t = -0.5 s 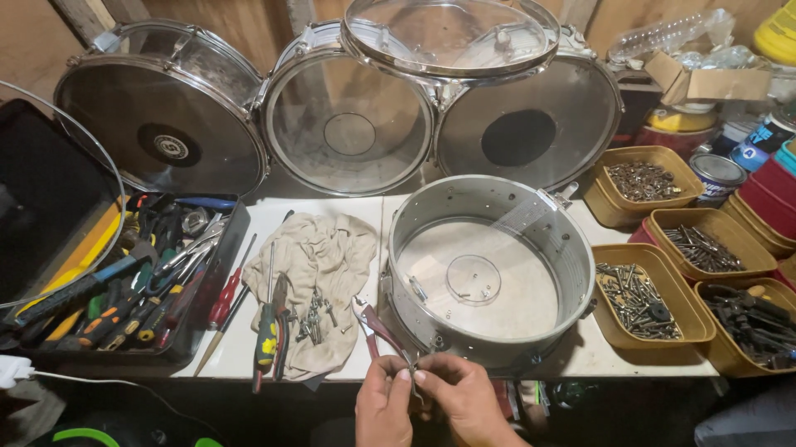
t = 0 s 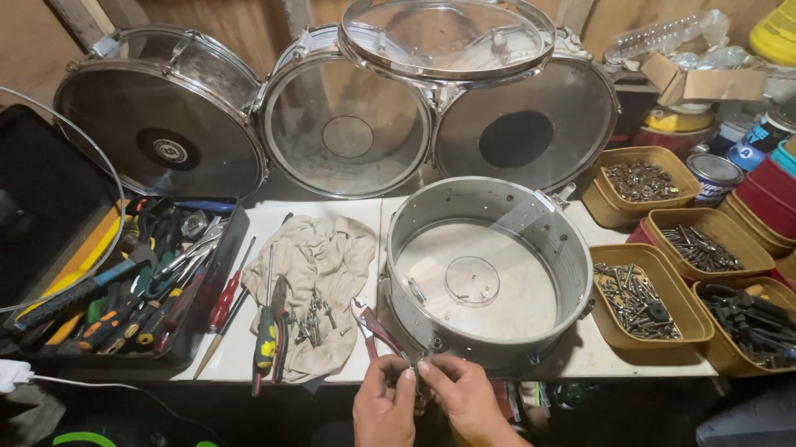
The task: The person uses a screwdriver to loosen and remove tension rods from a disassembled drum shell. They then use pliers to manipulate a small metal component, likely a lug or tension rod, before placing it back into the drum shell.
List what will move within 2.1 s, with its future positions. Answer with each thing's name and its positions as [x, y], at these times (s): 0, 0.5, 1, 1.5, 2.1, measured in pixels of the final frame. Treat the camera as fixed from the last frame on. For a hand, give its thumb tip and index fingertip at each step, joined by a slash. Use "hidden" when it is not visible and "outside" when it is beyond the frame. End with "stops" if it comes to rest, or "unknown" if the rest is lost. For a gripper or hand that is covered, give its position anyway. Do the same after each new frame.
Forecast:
left hand: [408, 372]/[406, 369] [422, 378]/[413, 359] [415, 371]/[414, 359] [423, 377]/[429, 367] [425, 385]/[421, 380]
right hand: [420, 365]/[417, 371] [426, 361]/[423, 365] [435, 362]/[430, 361] [436, 364]/[432, 358] [435, 381]/[431, 378]

